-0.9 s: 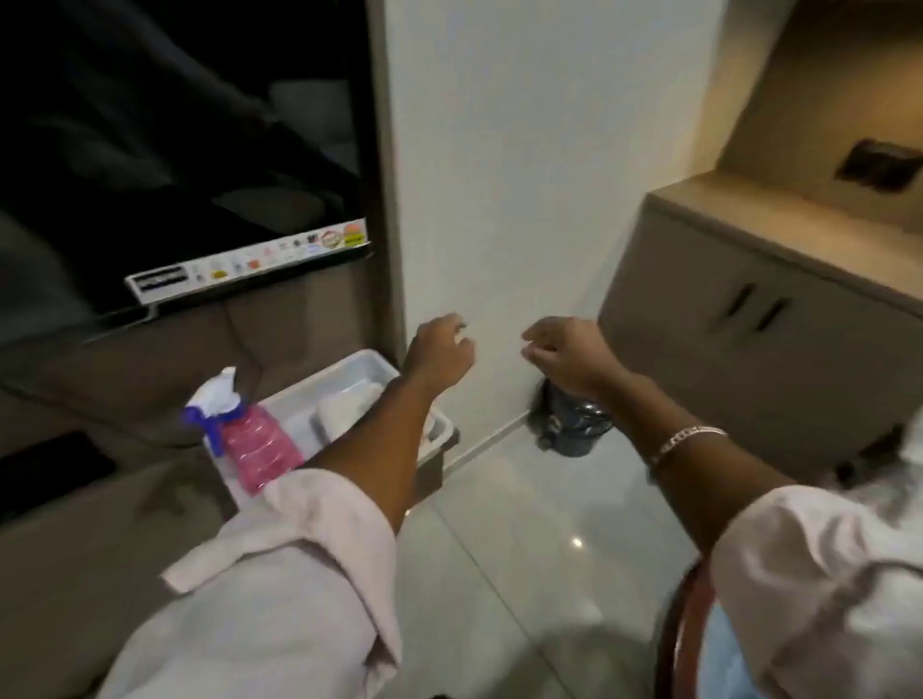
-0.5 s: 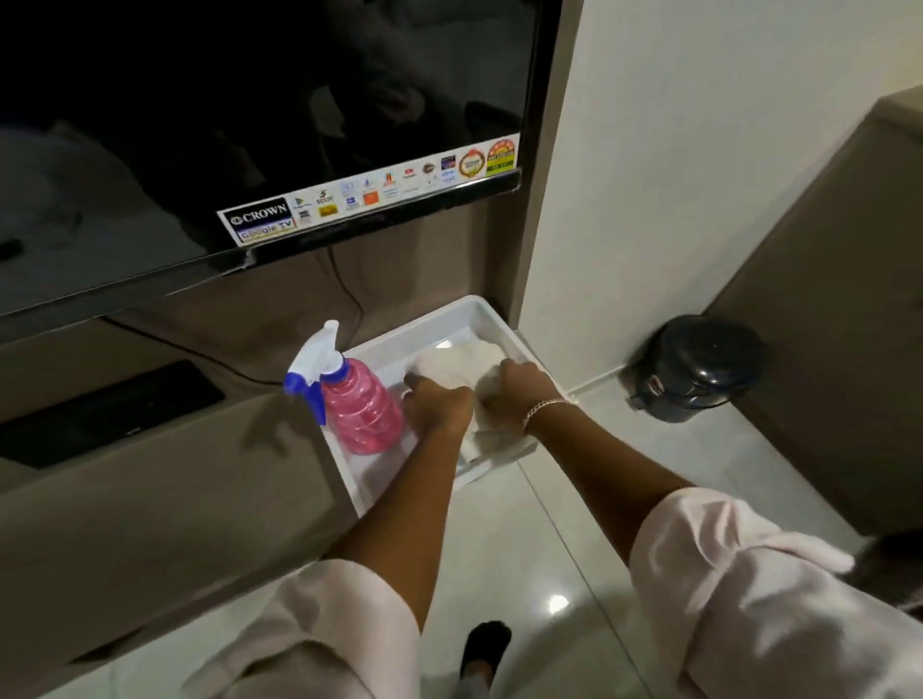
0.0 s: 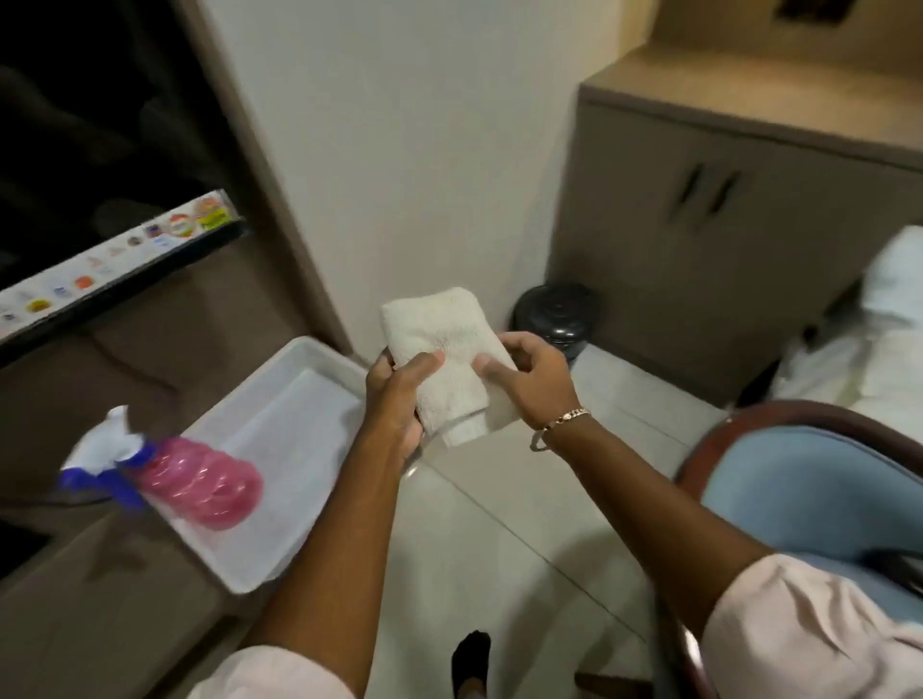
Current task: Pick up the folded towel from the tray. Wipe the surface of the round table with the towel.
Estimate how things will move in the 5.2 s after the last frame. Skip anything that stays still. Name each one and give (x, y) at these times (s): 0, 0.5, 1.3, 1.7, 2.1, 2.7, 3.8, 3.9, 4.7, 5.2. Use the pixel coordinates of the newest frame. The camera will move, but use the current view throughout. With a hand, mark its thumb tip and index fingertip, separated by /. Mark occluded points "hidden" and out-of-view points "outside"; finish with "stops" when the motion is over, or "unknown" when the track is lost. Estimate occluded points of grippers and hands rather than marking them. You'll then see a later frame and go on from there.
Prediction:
white folded towel: (448, 363) outside outside outside outside outside outside outside outside outside
left hand: (445, 359)/(434, 337) outside outside outside outside outside outside outside outside outside
right hand: (479, 361)/(489, 347) outside outside outside outside outside outside outside outside outside

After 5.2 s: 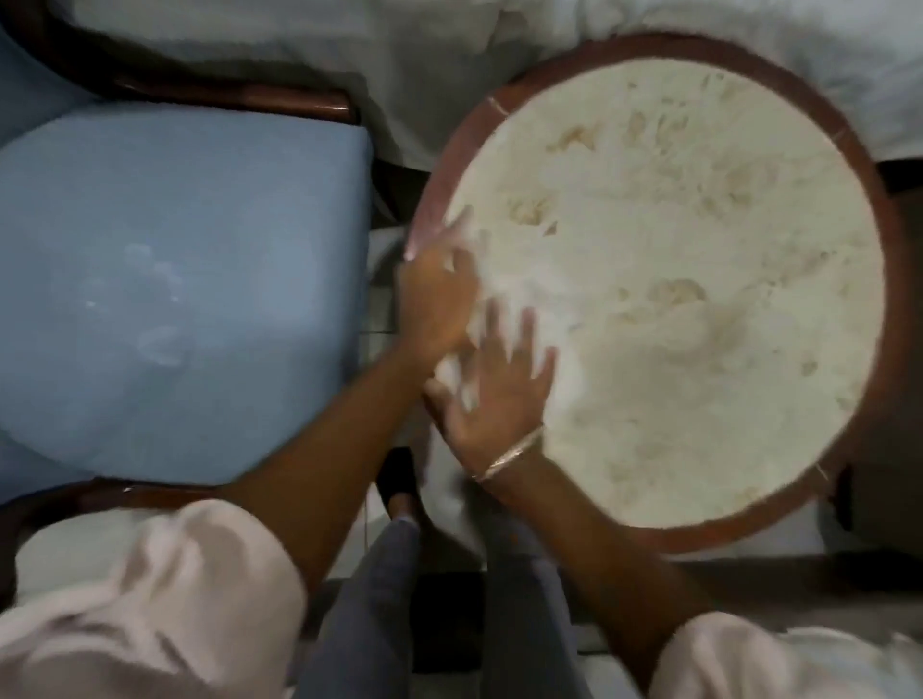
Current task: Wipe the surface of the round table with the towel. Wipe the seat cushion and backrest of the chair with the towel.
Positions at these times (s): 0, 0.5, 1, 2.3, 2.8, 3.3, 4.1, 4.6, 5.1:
white folded towel: (512, 350) (873, 376) (601, 213) (105, 300) (119, 315) (134, 329) outside outside outside
left hand: (451, 247)/(459, 222) (521, 297)/(517, 223) (479, 291)/(456, 232) outside unknown
right hand: (450, 369)/(478, 310) (833, 337)/(901, 331) (541, 248)/(568, 183) (52, 363)/(34, 290) unknown

